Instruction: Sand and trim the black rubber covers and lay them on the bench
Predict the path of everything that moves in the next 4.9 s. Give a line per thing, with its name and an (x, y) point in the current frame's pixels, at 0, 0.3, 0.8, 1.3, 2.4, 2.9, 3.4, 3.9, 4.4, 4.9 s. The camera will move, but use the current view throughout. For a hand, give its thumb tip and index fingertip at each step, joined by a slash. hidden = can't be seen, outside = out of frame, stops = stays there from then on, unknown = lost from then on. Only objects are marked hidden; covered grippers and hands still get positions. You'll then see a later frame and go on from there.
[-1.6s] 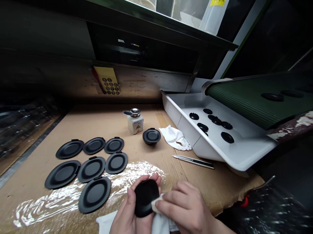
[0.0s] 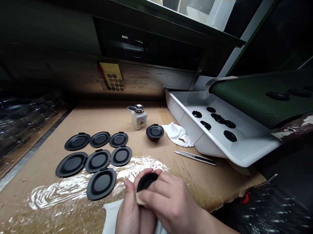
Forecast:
beige half-round sanding pad: (140, 198) (164, 177) (154, 195) (147, 180) (182, 174) stops
silver utility knife: (196, 158) (196, 158) (196, 158) (196, 158) (196, 158) (186, 154) (154, 179) (146, 182) (145, 184) (144, 186)
left hand: (132, 177)/(150, 170) (131, 176)/(148, 165) (136, 175)/(153, 170) (134, 175)/(149, 168) (134, 173)/(153, 169) (135, 177)/(148, 166) (132, 180)/(140, 166) (138, 184)/(140, 168) stops
right hand: (149, 198)/(140, 195) (166, 183)/(157, 177) (162, 199)/(155, 195) (154, 188)/(147, 178) (181, 157)/(174, 157) (185, 152)/(183, 155) (163, 179)/(154, 168) (153, 186)/(145, 175) (154, 188)/(145, 177) (153, 189)/(144, 179)

